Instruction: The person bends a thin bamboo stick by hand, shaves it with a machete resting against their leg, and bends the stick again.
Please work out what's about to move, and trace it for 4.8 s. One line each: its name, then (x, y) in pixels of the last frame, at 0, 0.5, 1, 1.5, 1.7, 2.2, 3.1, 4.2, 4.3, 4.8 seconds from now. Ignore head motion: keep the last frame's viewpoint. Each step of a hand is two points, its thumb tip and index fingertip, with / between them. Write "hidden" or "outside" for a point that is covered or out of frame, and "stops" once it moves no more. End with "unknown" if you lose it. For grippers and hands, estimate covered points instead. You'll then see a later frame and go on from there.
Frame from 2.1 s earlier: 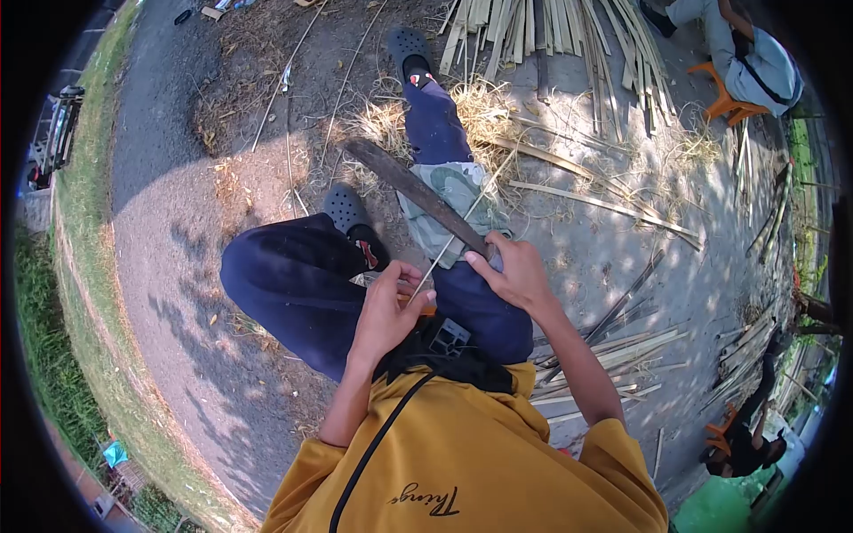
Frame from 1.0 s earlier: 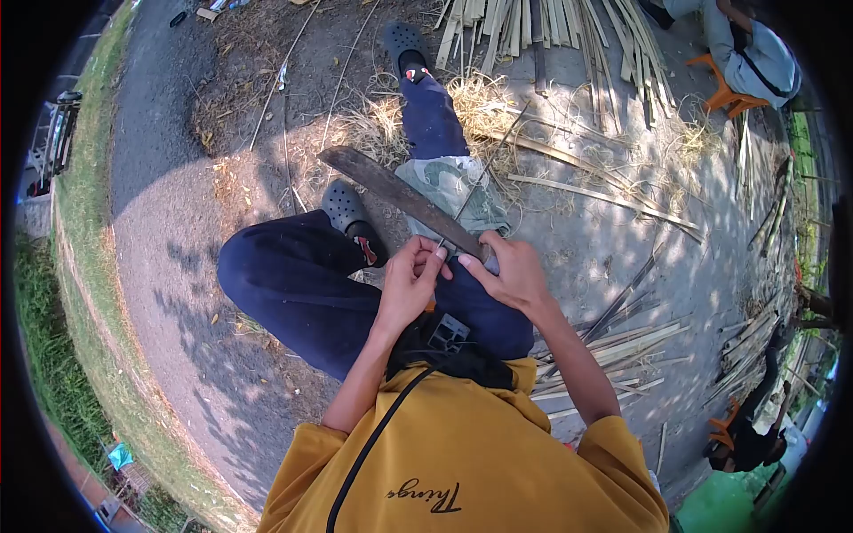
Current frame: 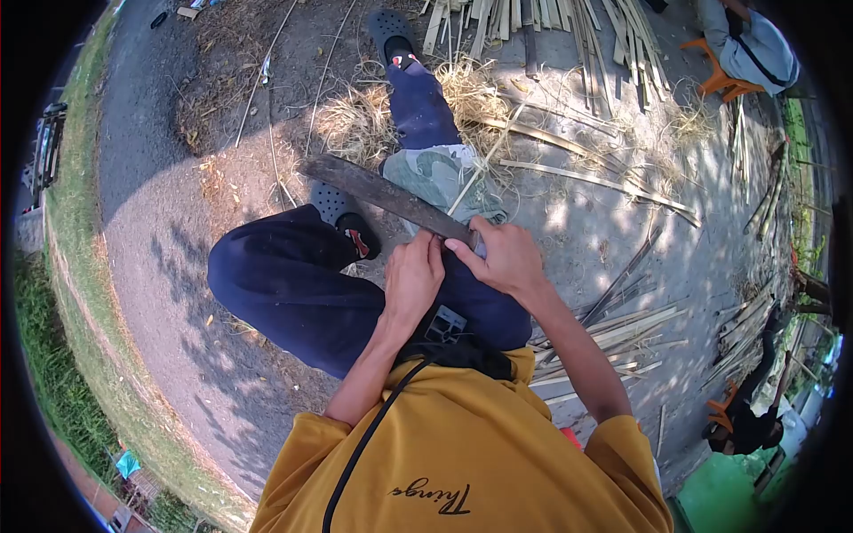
machete with wooden handle: (407, 208) (408, 204) (416, 184) (399, 218) (407, 219) (408, 202) (411, 202) stops
thin bamboo stick: (450, 213) (428, 246) (400, 291) (453, 227) (457, 222) (438, 253) (446, 244) (404, 289) (408, 287) (421, 275)
left hand: (436, 235)/(432, 235) (431, 240)/(428, 241) (396, 296)/(392, 304) (433, 247)/(433, 259) (436, 245)/(439, 258) (430, 263)/(428, 281) (441, 248)/(438, 275) (414, 271)/(411, 275) (433, 268)/(440, 283) (441, 256)/(443, 274)

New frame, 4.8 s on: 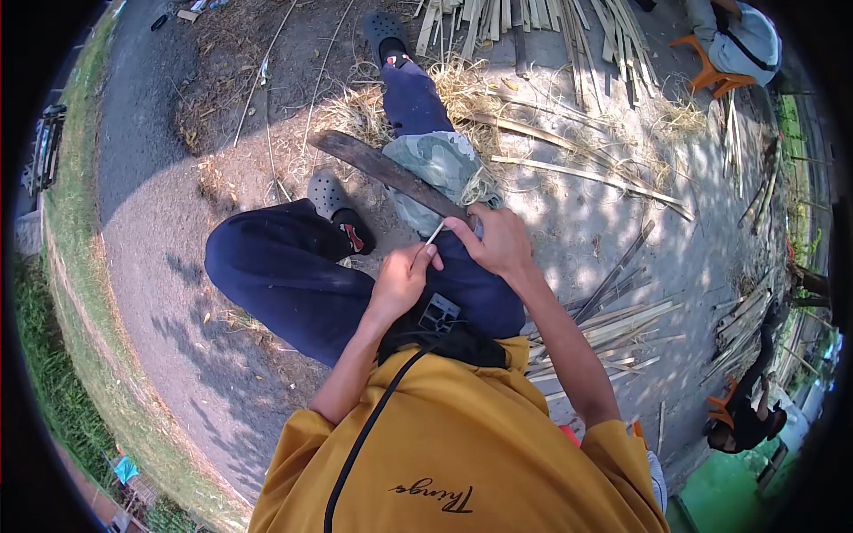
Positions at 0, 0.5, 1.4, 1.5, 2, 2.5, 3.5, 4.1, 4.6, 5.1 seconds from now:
machete with wooden handle: (407, 184) (408, 181) (411, 176) (407, 182) (410, 183) (412, 179) (421, 166) (410, 212) (420, 219) (420, 219)
thin bamboo stick: (413, 260) (391, 293) (388, 290) (376, 307) (378, 312) (338, 331) (262, 290) (323, 272) (330, 286) (348, 250)
left hand: (433, 241)/(435, 259) (426, 248)/(422, 266) (411, 267)/(406, 286) (411, 266)/(406, 285) (415, 268)/(411, 287) (359, 308)/(355, 329) (260, 288)/(282, 296) (329, 274)/(340, 276) (366, 259)/(367, 262) (304, 266)/(276, 225)
right hand: (445, 218)/(473, 220) (444, 217)/(470, 218) (449, 214)/(470, 214) (446, 221)/(470, 220) (447, 224)/(472, 223) (449, 219)/(471, 221) (467, 220)/(490, 207) (447, 236)/(466, 210) (493, 209)/(501, 179) (565, 199)/(559, 190)

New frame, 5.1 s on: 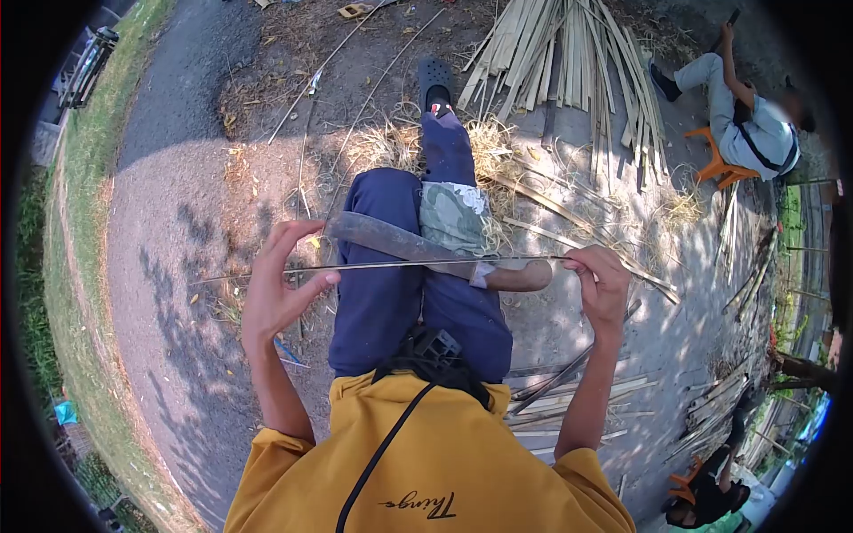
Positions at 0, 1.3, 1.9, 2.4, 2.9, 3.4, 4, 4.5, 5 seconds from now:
thin bamboo stick: (382, 264) (451, 99) (448, 52) (452, 51) (451, 51) (448, 57) (452, 80) (407, 286) (366, 296)
left hand: (339, 267)/(322, 223) (258, 223)/(267, 231) (246, 228)/(265, 228) (243, 230)/(285, 213) (239, 232)/(283, 213) (237, 236)/(281, 220) (245, 235)/(267, 235) (172, 287)/(160, 271) (419, 279)/(424, 268)
right hand: (571, 260)/(567, 252) (624, 238)/(622, 221) (622, 243)/(615, 229) (639, 254)/(614, 228) (641, 256)/(612, 228) (633, 249)/(611, 228) (618, 246)/(614, 239) (597, 272)/(595, 270) (505, 251)/(506, 234)

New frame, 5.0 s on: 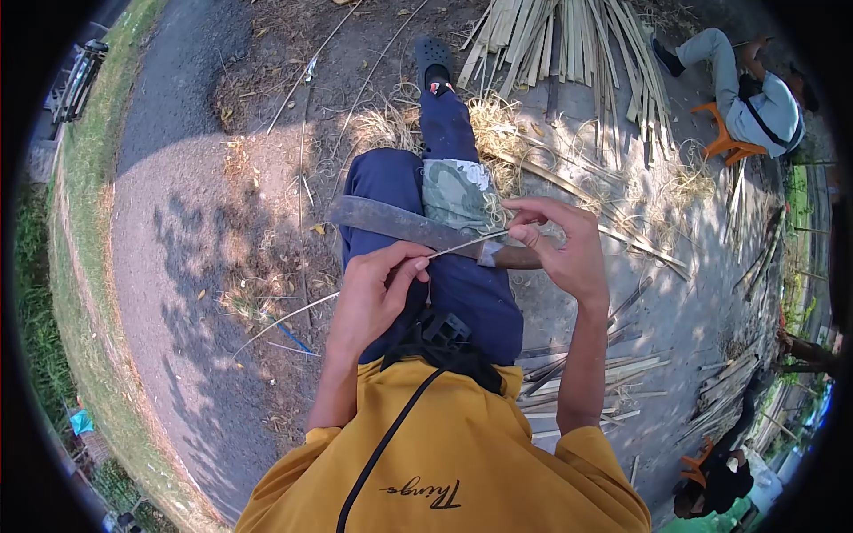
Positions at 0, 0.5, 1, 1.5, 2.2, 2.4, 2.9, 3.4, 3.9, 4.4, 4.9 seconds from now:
machete with wooden handle: (437, 236) (436, 238) (521, 208) (429, 217) (426, 213) (424, 204) (421, 212) (414, 217) (417, 212) (412, 223) (433, 211)
thin bamboo stick: (369, 280) (357, 294) (367, 289) (434, 254) (419, 279) (422, 274) (409, 290) (420, 275) (410, 292) (418, 281) (377, 315)
left hand: (423, 260)/(429, 248) (405, 249)/(412, 255) (389, 257)/(401, 274) (448, 235)/(450, 241) (432, 257)/(434, 270) (437, 250)/(438, 265) (428, 265)/(428, 276) (432, 255)/(432, 267) (428, 267)/(428, 276) (436, 259)/(436, 267) (399, 287)/(400, 294)
right hand: (513, 227)/(513, 209) (483, 264)/(494, 239) (530, 262)/(522, 275) (470, 248)/(491, 241) (453, 240)/(480, 238) (457, 241)/(482, 242) (454, 244)/(480, 244) (449, 253)/(475, 249) (452, 246)/(478, 242) (456, 245)/(480, 246) (468, 249)/(488, 247)

